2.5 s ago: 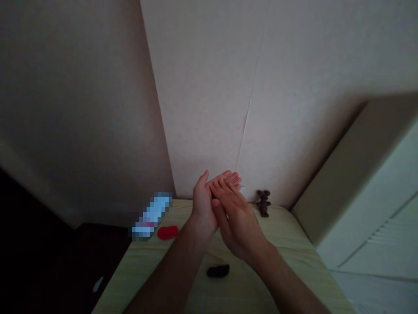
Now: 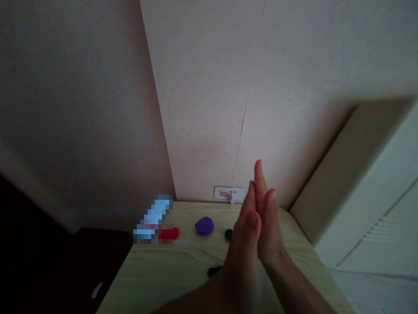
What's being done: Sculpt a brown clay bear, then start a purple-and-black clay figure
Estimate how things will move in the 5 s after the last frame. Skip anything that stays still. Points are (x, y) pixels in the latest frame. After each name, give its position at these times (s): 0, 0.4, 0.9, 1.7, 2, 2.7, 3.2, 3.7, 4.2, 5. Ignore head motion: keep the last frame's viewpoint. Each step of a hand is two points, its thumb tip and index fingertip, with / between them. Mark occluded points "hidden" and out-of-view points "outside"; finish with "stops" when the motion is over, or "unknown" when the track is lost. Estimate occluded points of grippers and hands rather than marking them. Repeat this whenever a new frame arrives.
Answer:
small purple clay piece: hidden (272, 208) (252, 198) (242, 188) (244, 190) (241, 190) (242, 191) (239, 187) (236, 183) (237, 194)
left hand: (248, 205)/(261, 187) (278, 213)/(282, 193) (262, 194)/(258, 194) (246, 187)/(246, 186) (243, 190)/(246, 191) (248, 199)/(245, 186) (241, 193)/(248, 189) (244, 190)/(243, 187) (240, 186)/(238, 180) (239, 188)/(234, 178)
right hand: (270, 191)/(257, 163) (298, 169)/(274, 156) (293, 166)/(263, 165) (246, 191)/(249, 185) (243, 197)/(245, 188) (244, 193)/(244, 194) (248, 190)/(246, 192) (240, 198)/(242, 193) (247, 185)/(247, 177) (235, 197)/(234, 195)

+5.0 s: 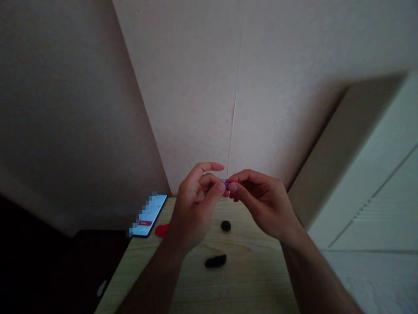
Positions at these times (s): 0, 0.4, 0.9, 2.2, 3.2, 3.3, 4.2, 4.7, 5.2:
small purple clay piece: (226, 186) (229, 185) (211, 224) (196, 238) (189, 236) (192, 237) hidden hidden hidden
large purple clay lump: (204, 222) (204, 222) (204, 222) (204, 222) (202, 227) (203, 233) (193, 235) (190, 236) (191, 240)
left hand: (228, 179)/(224, 169) (232, 182)/(228, 179) (218, 229)/(216, 220) (197, 232)/(200, 230) (187, 226)/(194, 225) (190, 225)/(198, 224) (197, 226)/(199, 227) (195, 225)/(198, 228) (200, 228)/(200, 230)
right hand: (224, 189)/(223, 187) (223, 188)/(230, 188) (214, 229)/(212, 221) (225, 242)/(223, 241) (207, 218)/(205, 213) (206, 222)/(204, 215) (197, 236)/(201, 231) (198, 227)/(200, 230) (197, 238)/(201, 234)

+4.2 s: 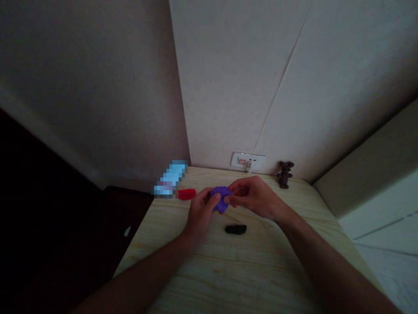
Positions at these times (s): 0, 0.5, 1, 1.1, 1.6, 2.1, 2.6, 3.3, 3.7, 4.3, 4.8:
left hand: (221, 193)/(222, 195) (220, 192)/(221, 196) (225, 195)/(223, 198) (224, 195)/(223, 198) (223, 192)/(222, 194) (223, 193)/(222, 199) (221, 193)/(221, 196) (228, 198)/(226, 201) (225, 196)/(223, 200) (219, 191)/(220, 195) (226, 194)/(217, 181)
right hand: (223, 202)/(225, 198) (226, 193)/(224, 197) (224, 203)/(226, 201) (224, 200)/(226, 200) (225, 203)/(226, 196) (225, 198)/(228, 196) (226, 194)/(224, 190) (227, 199)/(229, 200) (227, 199)/(228, 198) (237, 179)/(239, 180) (240, 178)/(246, 176)

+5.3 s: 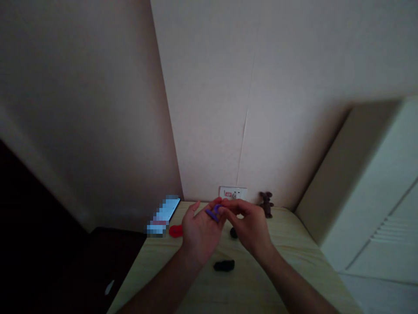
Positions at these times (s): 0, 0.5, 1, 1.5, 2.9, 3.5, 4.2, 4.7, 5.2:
small purple clay piece: (212, 215) (215, 210) (221, 211) (228, 206) (238, 197) (228, 195) (238, 202) (204, 182) (197, 190)
left hand: (202, 199)/(218, 199) (213, 191)/(229, 190) (212, 190)/(236, 190) (220, 192)/(234, 191) (239, 200)/(239, 201) (237, 200)/(229, 186) (243, 207)/(239, 200) (208, 181)/(199, 183) (200, 192)/(204, 187)
right hand: (219, 208)/(218, 206) (219, 215)/(213, 215) (222, 216)/(221, 216) (228, 209)/(225, 212) (239, 200)/(238, 197) (235, 211)/(228, 191) (241, 200)/(237, 212) (222, 207)/(219, 206) (203, 237)/(202, 221)

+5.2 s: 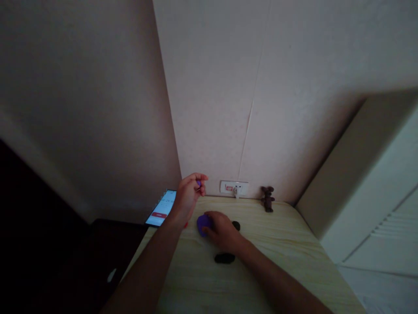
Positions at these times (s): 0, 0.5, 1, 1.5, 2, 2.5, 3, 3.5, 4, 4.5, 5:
large purple clay lump: (204, 225) (213, 208) (209, 215) (210, 224) (204, 216) (206, 220) (208, 220) (207, 222) (206, 219) (205, 218) (208, 223)
left hand: (201, 186)/(205, 181) (216, 200)/(216, 206) (210, 203)/(210, 216) (208, 207)/(207, 224) (198, 202)/(201, 219) (201, 207)/(201, 223) (204, 206)/(205, 221) (204, 207)/(206, 223) (203, 205)/(203, 221) (200, 204)/(200, 220) (204, 209)/(203, 225)
right hand: (204, 230)/(203, 215) (214, 206)/(212, 207) (213, 210)/(215, 212) (209, 217)/(208, 219) (213, 206)/(216, 214) (205, 220)/(208, 219) (207, 221)/(213, 219) (208, 218)/(207, 216) (212, 221)/(210, 220) (205, 222)/(205, 217) (214, 212)/(214, 209)

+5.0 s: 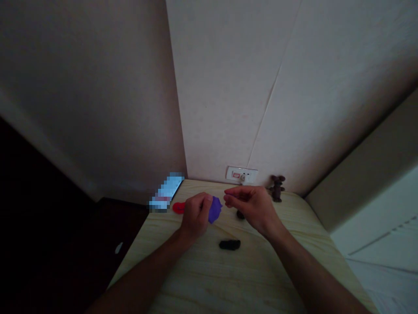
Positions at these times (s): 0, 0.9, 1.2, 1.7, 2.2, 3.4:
left hand: (210, 194)/(208, 210) (211, 195)/(211, 212) (209, 193)/(208, 211) (208, 192)/(209, 209) (220, 199)/(219, 193) (254, 166)/(255, 174)
right hand: (221, 198)/(221, 196) (219, 204)/(221, 204) (219, 200)/(222, 200) (221, 199)/(222, 197) (229, 184)/(228, 198) (255, 177)/(247, 175)

